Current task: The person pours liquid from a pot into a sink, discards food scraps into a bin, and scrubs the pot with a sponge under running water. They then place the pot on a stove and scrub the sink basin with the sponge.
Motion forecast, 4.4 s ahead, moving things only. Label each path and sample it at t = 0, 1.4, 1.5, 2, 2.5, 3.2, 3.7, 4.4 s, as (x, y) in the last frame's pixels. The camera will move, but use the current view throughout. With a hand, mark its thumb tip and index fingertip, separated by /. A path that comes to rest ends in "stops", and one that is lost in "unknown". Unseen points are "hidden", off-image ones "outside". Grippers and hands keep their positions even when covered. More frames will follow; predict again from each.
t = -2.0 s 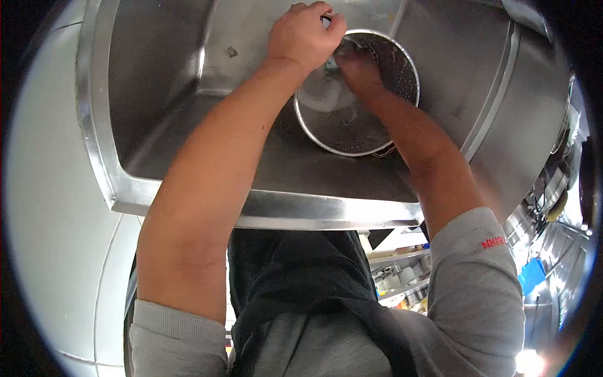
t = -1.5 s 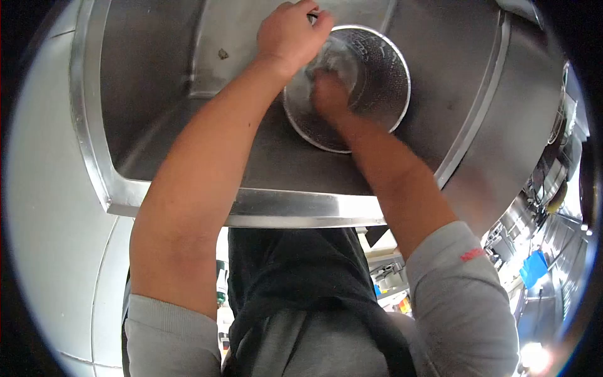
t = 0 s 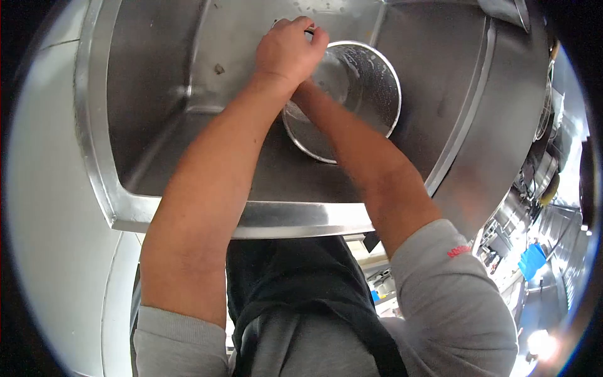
stainless steel pot with handles: (343, 101) (343, 102) (344, 103) (339, 104) (343, 103) (345, 101) (351, 107) (372, 48)
green scouring sponge: hidden hidden hidden (364, 37) (351, 58) (407, 70) (473, 96) outside
left hand: (320, 30)/(309, 25) (320, 31)/(311, 26) (319, 30)/(312, 26) (300, 27)/(321, 31) (312, 22)/(309, 30) (311, 24)/(308, 31) (372, 65)/(354, 70) (355, 78)/(353, 78)
right hand: (273, 82)/(269, 79) (358, 135)/(361, 120) (348, 147)/(351, 132) (376, 39)/(354, 36) (368, 86)/(359, 77) (296, 117)/(297, 115) (495, 102)/(471, 75) unknown

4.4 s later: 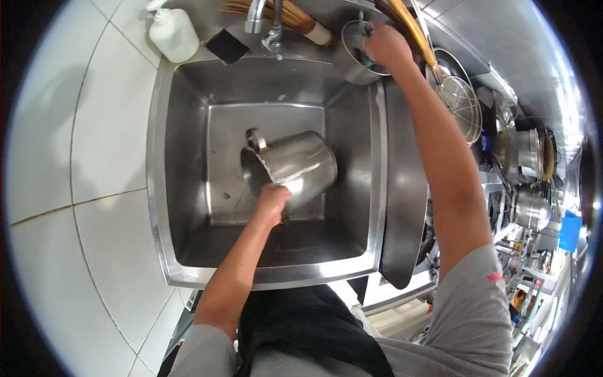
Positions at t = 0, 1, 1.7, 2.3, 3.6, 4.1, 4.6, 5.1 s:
stainless steel pot with handles: (294, 168) (273, 171) (274, 163) (271, 174) (277, 167) (271, 170) (271, 175) (271, 204)
green scouring sponge: (367, 54) (292, 122) (279, 79) (283, 144) (244, 153) (267, 160) (292, 152) (266, 178)
left hand: (288, 190)/(289, 190) (251, 182)/(255, 180) (260, 169)/(258, 169) (267, 206)/(262, 193) (260, 197)/(259, 194) (259, 205)/(255, 194) (261, 212)/(256, 206) (245, 161)/(247, 166)
right hand: (365, 37)/(373, 29) (285, 139)/(292, 124) (280, 66)/(283, 76) (282, 149)/(283, 141) (242, 168)/(244, 160) (266, 171)/(267, 162) (295, 150)/(297, 147) (273, 176)/(270, 171)

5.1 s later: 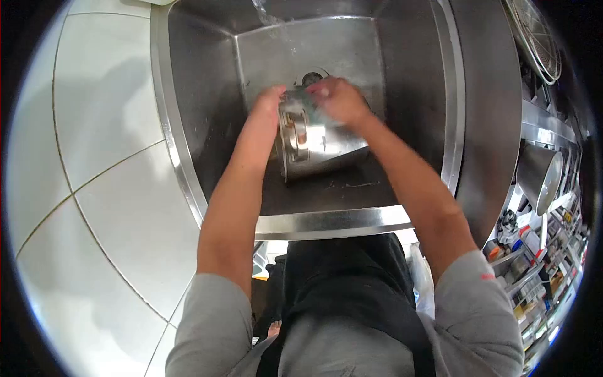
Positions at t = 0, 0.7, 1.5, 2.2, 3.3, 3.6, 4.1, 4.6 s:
stainless steel pot with handles: (320, 132) (311, 131) (306, 129) (313, 121) (318, 119) (312, 118) (315, 125) (325, 121)
green scouring sponge: (309, 101) (291, 129) (277, 96) (298, 77) (290, 75) (321, 108) hidden hidden
left hand: (282, 84)/(286, 90) (257, 101)/(262, 111) (264, 114)/(272, 125) (275, 109)/(280, 122) (282, 110)/(291, 123) (281, 108)/(288, 127) (302, 115)/(289, 129) (311, 120)/(297, 127)
right hand: (317, 97)/(314, 92) (295, 135)/(292, 112) (269, 96)/(272, 88) (282, 67)/(294, 67) (284, 92)/(295, 75) (319, 114)/(323, 97) (278, 80)/(287, 75) (280, 92)/(286, 87)

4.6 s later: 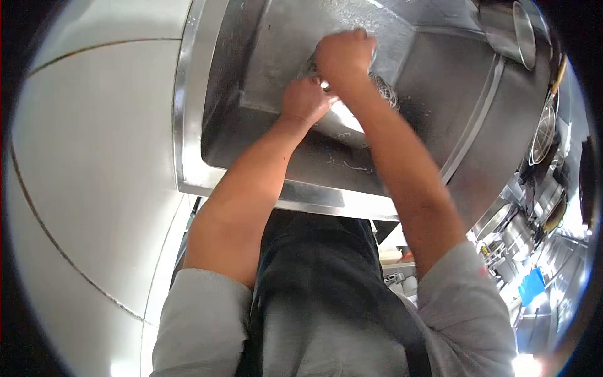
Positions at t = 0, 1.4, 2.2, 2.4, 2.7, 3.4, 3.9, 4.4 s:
green scouring sponge: hidden (364, 50) (356, 80) (394, 50) (377, 58) (349, 76) (380, 85) (347, 94)
left hand: (342, 92)/(319, 91) (354, 110)/(328, 99) (341, 113)/(322, 106) (354, 117)/(326, 102) (357, 113)/(331, 98) (351, 113)/(329, 97) (353, 117)/(330, 99) (315, 123)/(308, 109)
right hand: (331, 52)/(336, 50) (347, 47)/(345, 44) (354, 100)/(352, 78) (385, 59)/(388, 42) (361, 48)/(366, 47) (355, 87)/(345, 60) (379, 79)/(380, 72) (351, 93)/(355, 81)

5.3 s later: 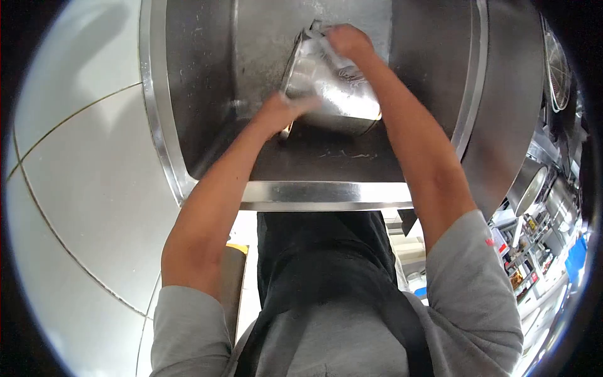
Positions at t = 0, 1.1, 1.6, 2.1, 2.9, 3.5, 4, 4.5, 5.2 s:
green scouring sponge: (334, 52) hidden (339, 59) (357, 48) (330, 45) hidden outside hidden (309, 46)
left hand: (312, 88)/(295, 94) (307, 121)/(303, 121) (305, 131)/(302, 124) (301, 126)/(299, 122) (307, 124)/(298, 125) (308, 126)/(304, 121) (310, 125)/(302, 126) (306, 124)/(300, 124) (304, 125)/(300, 122)
right hand: (326, 38)/(331, 34) (302, 39)/(309, 35) (327, 78)/(340, 55) (344, 44)/(352, 48) (328, 44)/(339, 47) unknown

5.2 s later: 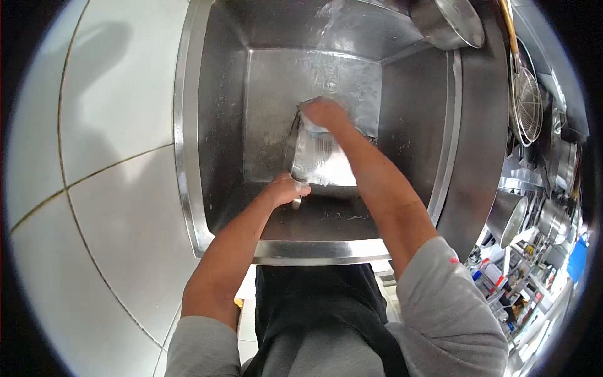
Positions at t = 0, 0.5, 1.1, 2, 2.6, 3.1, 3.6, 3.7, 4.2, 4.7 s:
stainless steel pot with handles: (330, 160) (332, 153) (333, 158) (337, 158) (337, 160) (332, 161) (326, 94) (330, 95) (318, 111) (311, 146)
green scouring sponge: (312, 122) (329, 119) (329, 139) (305, 128) (305, 144) (351, 131) (345, 73) (364, 73) (325, 83) (320, 114)
left hand: (306, 192)/(302, 188) (307, 191)/(299, 187) (308, 191)/(302, 189) (311, 191)/(306, 177) (320, 187)/(312, 175) (318, 150)/(305, 154) (307, 38)/(308, 48) (304, 44)/(304, 55) (303, 51)/(294, 64) (291, 111)/(273, 131)
right hand: (304, 111)/(311, 114) (325, 114)/(328, 110) (323, 138)/(334, 127) (294, 141)/(299, 128) (311, 152)/(312, 137) (346, 128)/(354, 124) (348, 72)/(354, 68) (360, 68)/(366, 68) (335, 82)/(341, 82) (325, 120)/(328, 114)

